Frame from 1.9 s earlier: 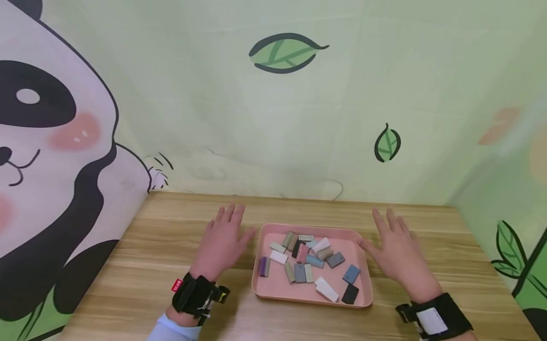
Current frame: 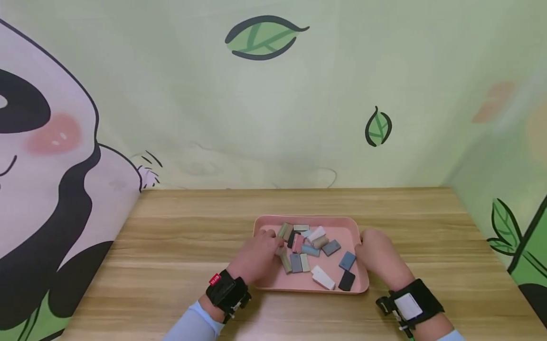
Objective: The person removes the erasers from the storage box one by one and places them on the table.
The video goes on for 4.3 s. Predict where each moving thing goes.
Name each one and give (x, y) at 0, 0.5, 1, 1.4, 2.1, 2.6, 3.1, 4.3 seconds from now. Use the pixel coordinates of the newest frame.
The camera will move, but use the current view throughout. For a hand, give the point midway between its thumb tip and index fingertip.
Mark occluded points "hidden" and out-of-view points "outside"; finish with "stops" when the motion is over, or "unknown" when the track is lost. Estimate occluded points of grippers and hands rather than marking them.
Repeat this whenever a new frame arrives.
short white eraser: hidden hidden (255, 210) (232, 212) (234, 226) (234, 228) hidden (233, 233)
left hand: (278, 243) (274, 244) (254, 208) (233, 206) (236, 226) (236, 228) (245, 213) (289, 259)

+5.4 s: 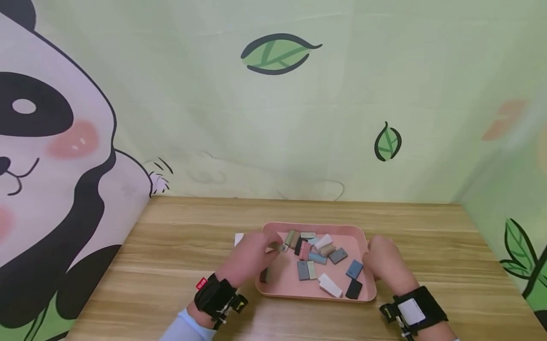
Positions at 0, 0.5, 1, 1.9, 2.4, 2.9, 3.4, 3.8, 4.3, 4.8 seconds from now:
gray-green eraser: (277, 247) (236, 217) (223, 229) (224, 234) (222, 237) stops
left hand: (279, 243) (240, 213) (226, 223) (224, 229) (254, 217) (307, 243) (328, 277) (328, 281) (329, 283) (325, 275)

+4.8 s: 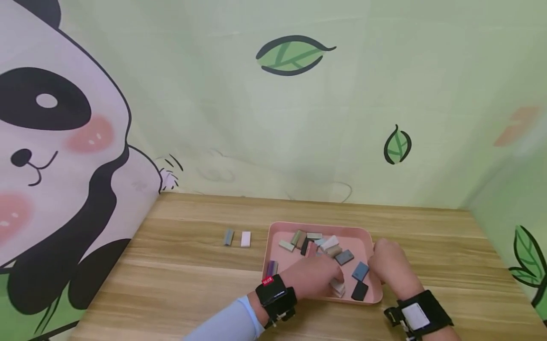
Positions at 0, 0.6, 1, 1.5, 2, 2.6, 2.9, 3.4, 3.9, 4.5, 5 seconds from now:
narrow white eraser: (337, 285) (290, 229) (250, 209) (222, 218) (216, 227) (216, 230) stops
left hand: (331, 276) (290, 227) (252, 207) (224, 214) (218, 223) (219, 230) (225, 216) (269, 214) (317, 252) (332, 277) (332, 280)

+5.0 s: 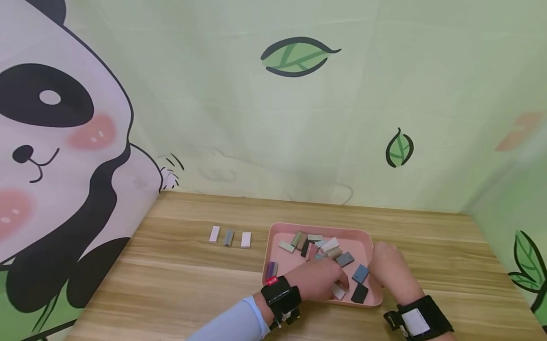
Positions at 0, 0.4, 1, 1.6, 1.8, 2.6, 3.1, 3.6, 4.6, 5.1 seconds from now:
long white eraser: (338, 292) (338, 293) (335, 286) (305, 250) (287, 233) (211, 220) (203, 225) (202, 226) (200, 232) (200, 232)
left hand: (333, 282) (330, 282) (328, 280) (305, 244) (287, 230) (216, 215) (206, 221) (205, 222) (233, 210) (288, 234)

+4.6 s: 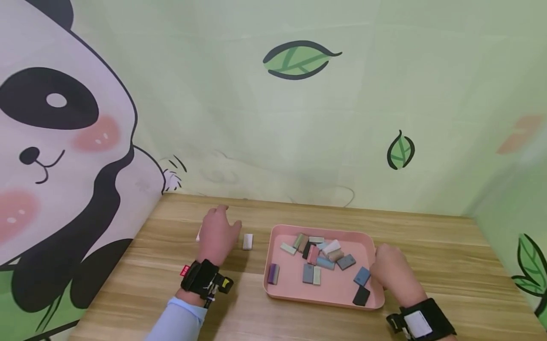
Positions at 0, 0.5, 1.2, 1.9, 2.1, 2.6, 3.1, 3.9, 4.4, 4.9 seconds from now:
slate gray eraser: (308, 274) (308, 274) (312, 274) (311, 273) (312, 273) (313, 273) (310, 272) (237, 208) (195, 209) (190, 223)
left hand: (234, 211) (290, 236) (306, 264) (306, 263) (305, 264) (306, 267) (302, 264) (240, 206) (201, 206) (195, 221)

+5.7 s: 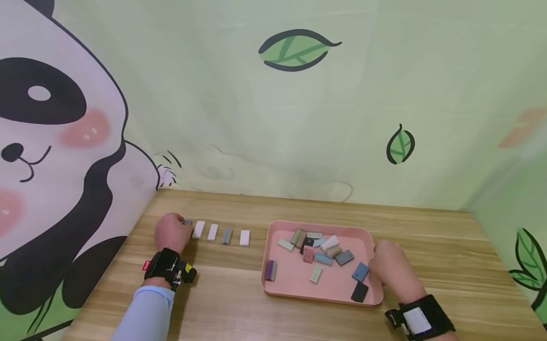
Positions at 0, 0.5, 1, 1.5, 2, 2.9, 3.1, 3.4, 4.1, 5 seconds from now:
pale green eraser: (316, 275) (316, 275) (316, 275) (316, 275) (320, 272) (311, 270) (295, 254) (258, 248) (244, 257) hidden
left hand: (191, 219) (206, 206) (262, 222) (309, 260) (310, 275) (301, 258) (287, 254) (258, 245) (240, 260) (271, 224)

